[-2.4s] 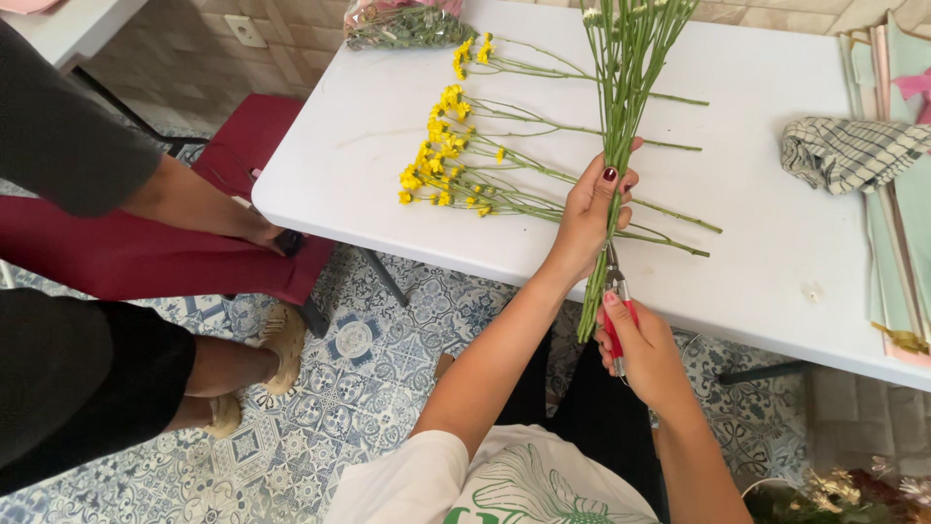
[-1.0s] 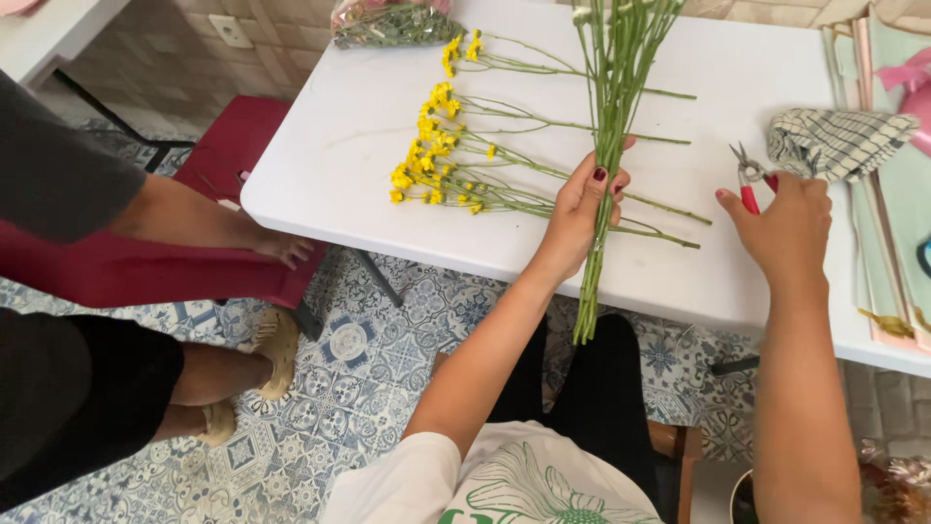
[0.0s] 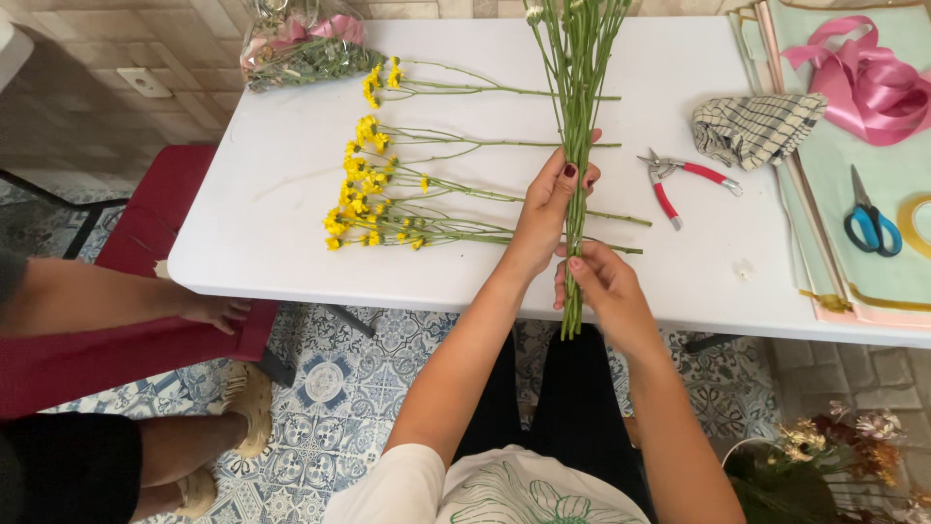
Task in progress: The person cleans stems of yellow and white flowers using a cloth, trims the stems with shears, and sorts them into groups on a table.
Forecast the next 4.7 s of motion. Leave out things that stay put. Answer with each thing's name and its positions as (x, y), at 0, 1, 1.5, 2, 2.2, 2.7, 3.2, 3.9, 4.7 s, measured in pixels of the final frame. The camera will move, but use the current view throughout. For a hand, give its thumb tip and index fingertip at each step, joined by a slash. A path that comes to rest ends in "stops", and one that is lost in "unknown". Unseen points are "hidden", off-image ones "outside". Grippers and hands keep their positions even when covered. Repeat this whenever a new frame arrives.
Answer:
bunch of white flowers: (579, 114) (652, 122) (685, 132) (715, 145) (767, 166) outside (902, 194) (426, 169) (416, 177)
scrap of clear tape: hidden hidden (622, 225) (644, 217) (680, 242) (748, 267) stops
left hand: (572, 161)/(590, 129) (615, 235)/(616, 225) (614, 220)/(624, 219) (639, 212)/(646, 212) (681, 231)/(685, 226) (752, 251)/(766, 253) (727, 248)/(778, 228) (513, 209)/(508, 179) (478, 193)/(477, 175)
right hand: (568, 260)/(554, 251) (624, 256)/(611, 239) (635, 257)/(614, 250) (671, 279)/(640, 267) (719, 297)/(688, 276) (891, 358)/(869, 330) (814, 325)/(791, 301) (584, 252)/(575, 237) (540, 202)/(531, 199)

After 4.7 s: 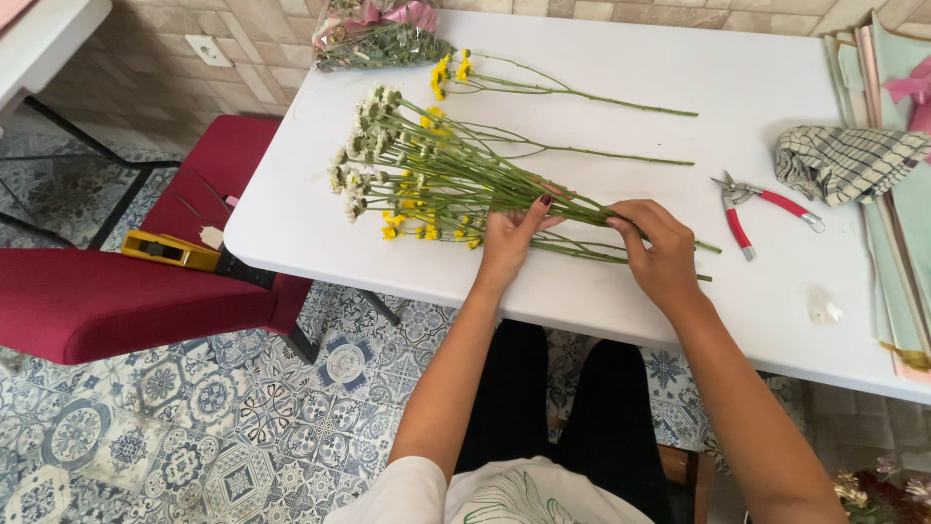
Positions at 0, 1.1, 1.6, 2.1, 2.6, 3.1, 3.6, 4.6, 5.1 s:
bunch of white flowers: (487, 178) (477, 206) (437, 298) (429, 309) (426, 313) (424, 310) (426, 307) (468, 259) (471, 300)
white flower stem: hidden (585, 71) (550, 96) (531, 231) (512, 243) (526, 228) (521, 243) (531, 247) (536, 250)
white flower stem: hidden hidden hidden hidden hidden hidden hidden (555, 149) (576, 97)
left hand: (550, 201)/(550, 183) (538, 209)/(538, 200) (505, 292)/(497, 283) (500, 302)/(485, 292) (498, 307)/(485, 298) (496, 307)/(484, 294) (497, 305)/(486, 291) (566, 265)/(561, 250) (548, 304)/(542, 290)
right hand: (613, 218)/(604, 214) (667, 157)/(670, 139) (641, 154)/(641, 138) (601, 243)/(594, 231) (582, 267)/(570, 249) (603, 247)/(591, 243) (591, 254)/(581, 245) (646, 236)/(650, 222) (661, 160)/(656, 143)

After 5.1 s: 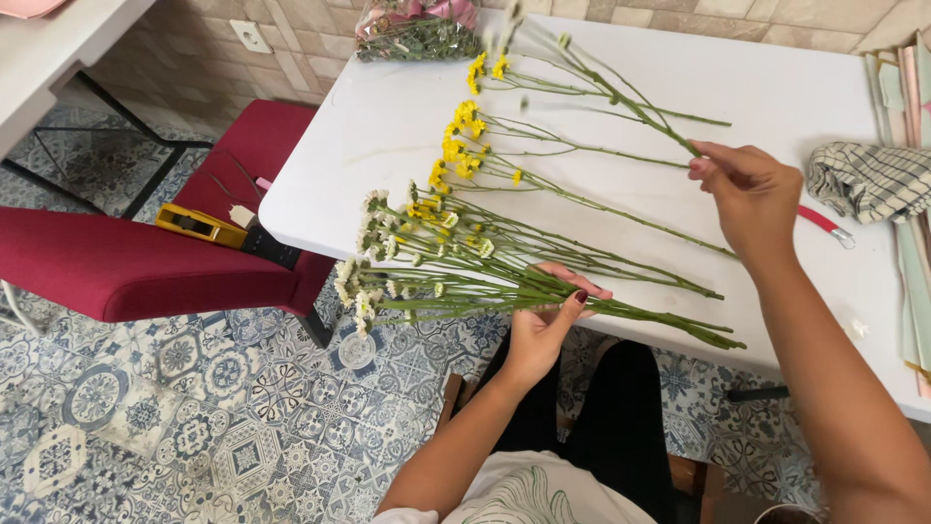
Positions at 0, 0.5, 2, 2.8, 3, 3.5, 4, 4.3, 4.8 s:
bunch of white flowers: (502, 287) (503, 284) (522, 214) (546, 250) (536, 268) (521, 270) (515, 254) (523, 253) (531, 256)
white flower stem: (618, 96) (577, 124) (606, 83) stops
white flower stem: hidden hidden hidden (624, 132) (640, 96) (596, 112) (587, 129) (596, 142) (596, 138)
left hand: (578, 296)/(573, 283) (571, 292)/(563, 279) (592, 225)/(586, 204) (619, 257)/(614, 242) (602, 277)/(600, 266) (597, 287)/(592, 274) (590, 266)/(588, 254) (599, 267)/(595, 257) (610, 271)/(608, 259)
right hand: (699, 163)/(695, 146) (649, 158)/(644, 142) (621, 147)/(602, 143) (710, 218)/(715, 207) (725, 187)/(727, 177) (637, 136)/(636, 124) (635, 144)/(633, 131) (640, 154)/(639, 141) (631, 152)/(633, 143)

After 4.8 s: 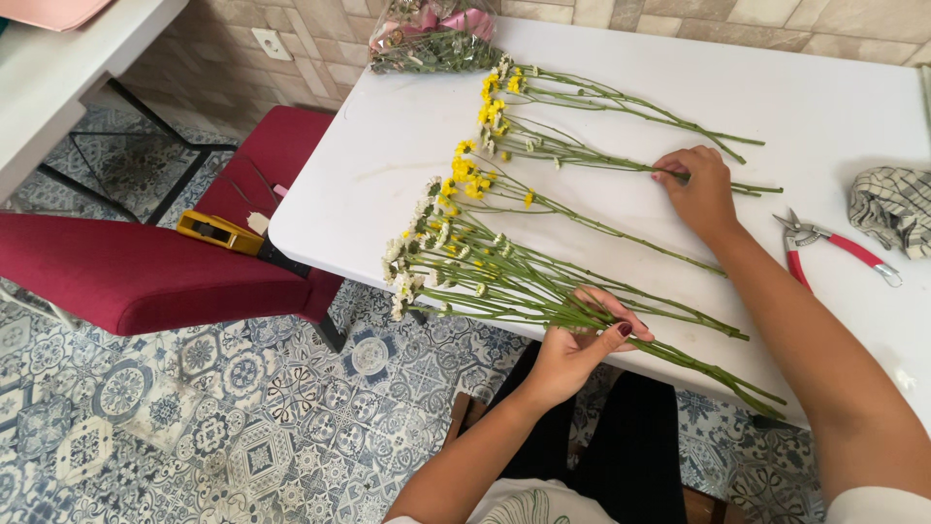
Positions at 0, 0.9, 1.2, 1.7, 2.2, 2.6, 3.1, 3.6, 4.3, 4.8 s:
bunch of white flowers: (541, 303) (535, 281) (523, 299) (517, 312) (535, 239) (571, 199) (586, 162) (598, 154) (584, 175) hidden
white flower stem: (618, 163) (630, 192) (630, 192) (630, 192) (630, 192) (630, 192) hidden hidden hidden hidden
white flower stem: hidden hidden (589, 203) (587, 169) (586, 184) (606, 146) (602, 117) (612, 121) (616, 130) (720, 99)
left hand: (627, 325)/(625, 310) (629, 309)/(620, 282) (612, 316)/(607, 297) (600, 331)/(595, 309) (617, 264)/(608, 255) (615, 280)/(606, 254) (630, 315)/(640, 303) (633, 313)/(642, 297) (630, 212)/(633, 221) (618, 234)/(629, 229)
right hand: (656, 178)/(658, 170) (650, 315)/(640, 304) (678, 289)/(670, 278) (654, 251)/(651, 241) (636, 288)/(645, 270) (645, 250)/(655, 235) (642, 203)/(648, 191) (661, 197)/(666, 189) (667, 224)/(672, 224) (724, 180)/(737, 173)

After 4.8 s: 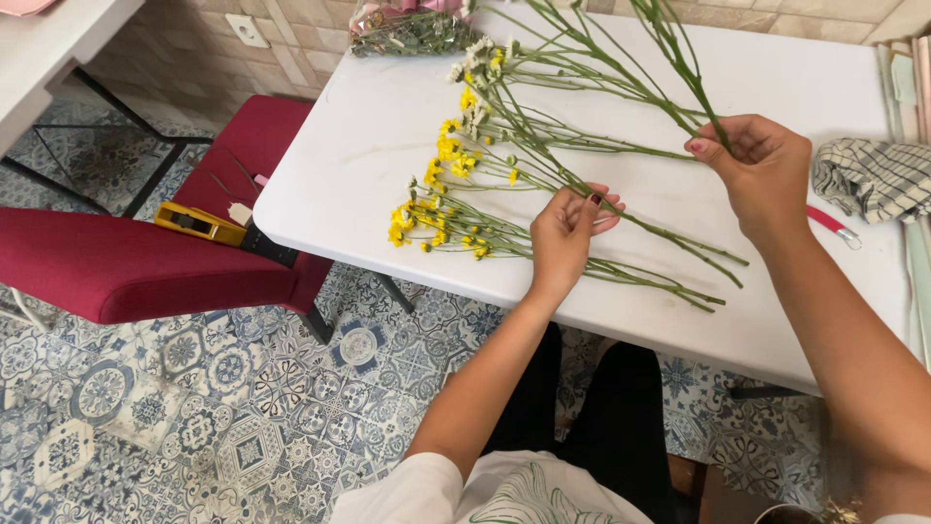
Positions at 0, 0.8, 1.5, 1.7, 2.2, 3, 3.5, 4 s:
white flower stem: (684, 61) (575, 107) (566, 161) (577, 123) (581, 126) (589, 137) stops
white flower stem: (570, 178) (571, 262) (568, 261) (567, 258) (568, 255) (561, 191) (561, 228) (557, 239)
white flower stem: (640, 84) (588, 148) (585, 185) stops
left hand: (594, 199)/(604, 194) (601, 280)/(611, 273) (589, 272)/(599, 266) (590, 271)/(600, 267) (591, 272)/(599, 267) (595, 216)/(603, 209) (550, 276)/(555, 255) (506, 284)/(508, 262)
right hand: (690, 141)/(702, 134) (621, 171)/(624, 165) (622, 192)/(618, 185) (641, 157)/(636, 159) (636, 135)/(620, 128) (628, 231)/(606, 220) (598, 237)/(591, 229) (582, 247)/(578, 237)

